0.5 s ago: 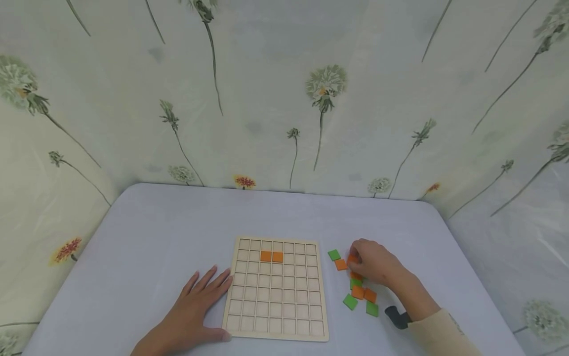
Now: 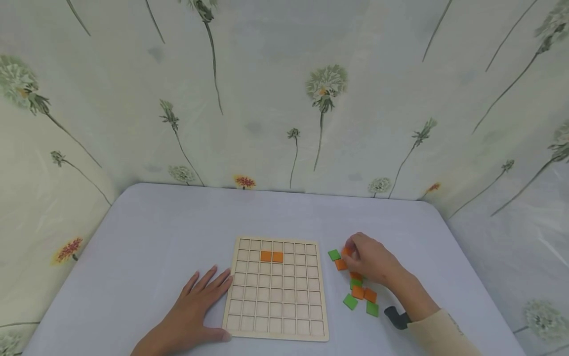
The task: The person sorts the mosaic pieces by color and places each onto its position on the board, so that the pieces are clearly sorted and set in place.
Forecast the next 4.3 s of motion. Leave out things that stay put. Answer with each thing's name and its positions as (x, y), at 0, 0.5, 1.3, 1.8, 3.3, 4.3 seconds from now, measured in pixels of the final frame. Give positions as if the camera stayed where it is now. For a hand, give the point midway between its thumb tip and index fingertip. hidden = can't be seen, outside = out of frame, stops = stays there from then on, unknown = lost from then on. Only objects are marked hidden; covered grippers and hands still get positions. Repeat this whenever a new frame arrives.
orange square tile: (348, 252) (342, 251) (336, 250) (329, 251) (306, 250) (293, 257)
right hand: (355, 251) (349, 252) (345, 250) (340, 250) (317, 250) (304, 255)

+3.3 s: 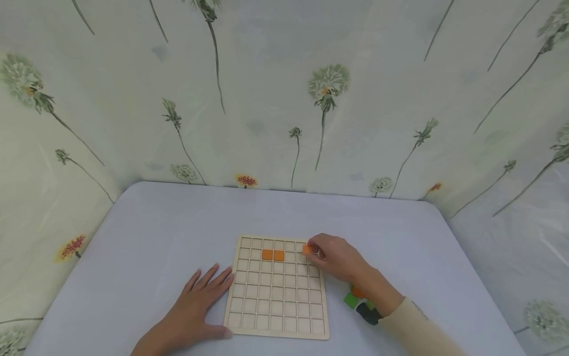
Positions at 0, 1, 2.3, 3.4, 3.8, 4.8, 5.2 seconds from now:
orange square tile: (308, 249) (295, 256) (289, 257) stops
right hand: (318, 249) (305, 254) (301, 254) (310, 248) (318, 246) (349, 248) (351, 256)

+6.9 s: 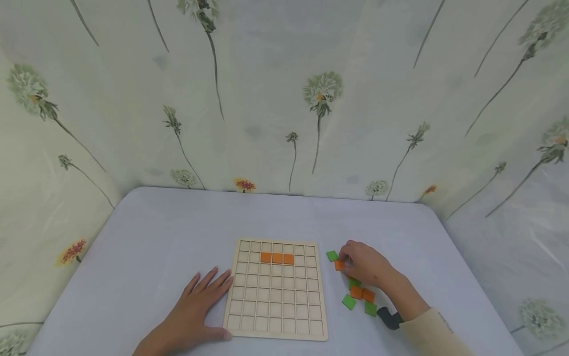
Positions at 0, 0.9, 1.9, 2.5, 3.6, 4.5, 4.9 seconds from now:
orange square tile: (340, 265) (341, 265) (341, 265) (339, 266) (316, 258) (303, 259) (300, 260)
right hand: (352, 264) (352, 264) (351, 262) (351, 260) (328, 253) (316, 253) (313, 254)

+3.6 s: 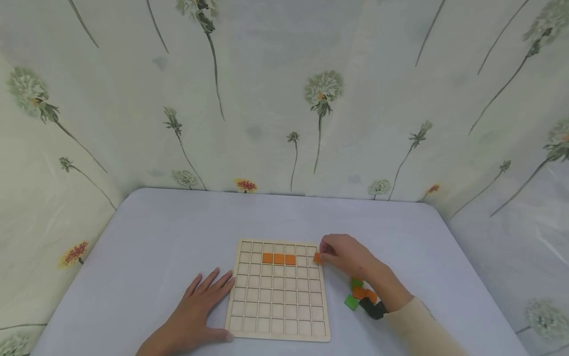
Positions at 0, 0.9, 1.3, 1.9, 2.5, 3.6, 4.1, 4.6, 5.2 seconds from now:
orange square tile: (317, 258) (304, 260) stops
right hand: (330, 253) (317, 253) (315, 254) (315, 254) (316, 253) (336, 255) (352, 266) (365, 279) (369, 284)

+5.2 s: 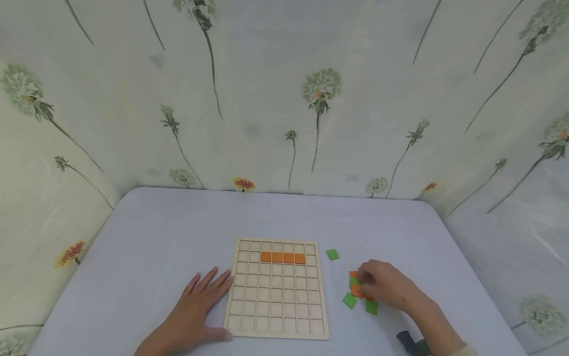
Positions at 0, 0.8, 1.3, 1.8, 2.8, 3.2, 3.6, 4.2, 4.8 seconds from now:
orange square tile: (357, 291) (357, 291) (357, 291) (355, 287) (337, 270) (323, 263) (310, 261) (303, 263) (301, 267)
right hand: (367, 282) (369, 286) (368, 286) (368, 282) (350, 265) (337, 258) (324, 256) (317, 258) (314, 261)

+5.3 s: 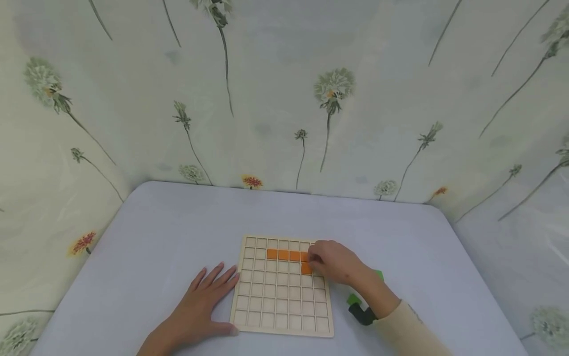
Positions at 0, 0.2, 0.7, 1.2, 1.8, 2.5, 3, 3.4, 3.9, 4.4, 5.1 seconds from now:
right hand: (320, 262) (320, 262) (320, 262) (325, 261) (334, 260) (353, 267) (370, 278) (377, 283) (382, 287) (381, 291) (383, 292)

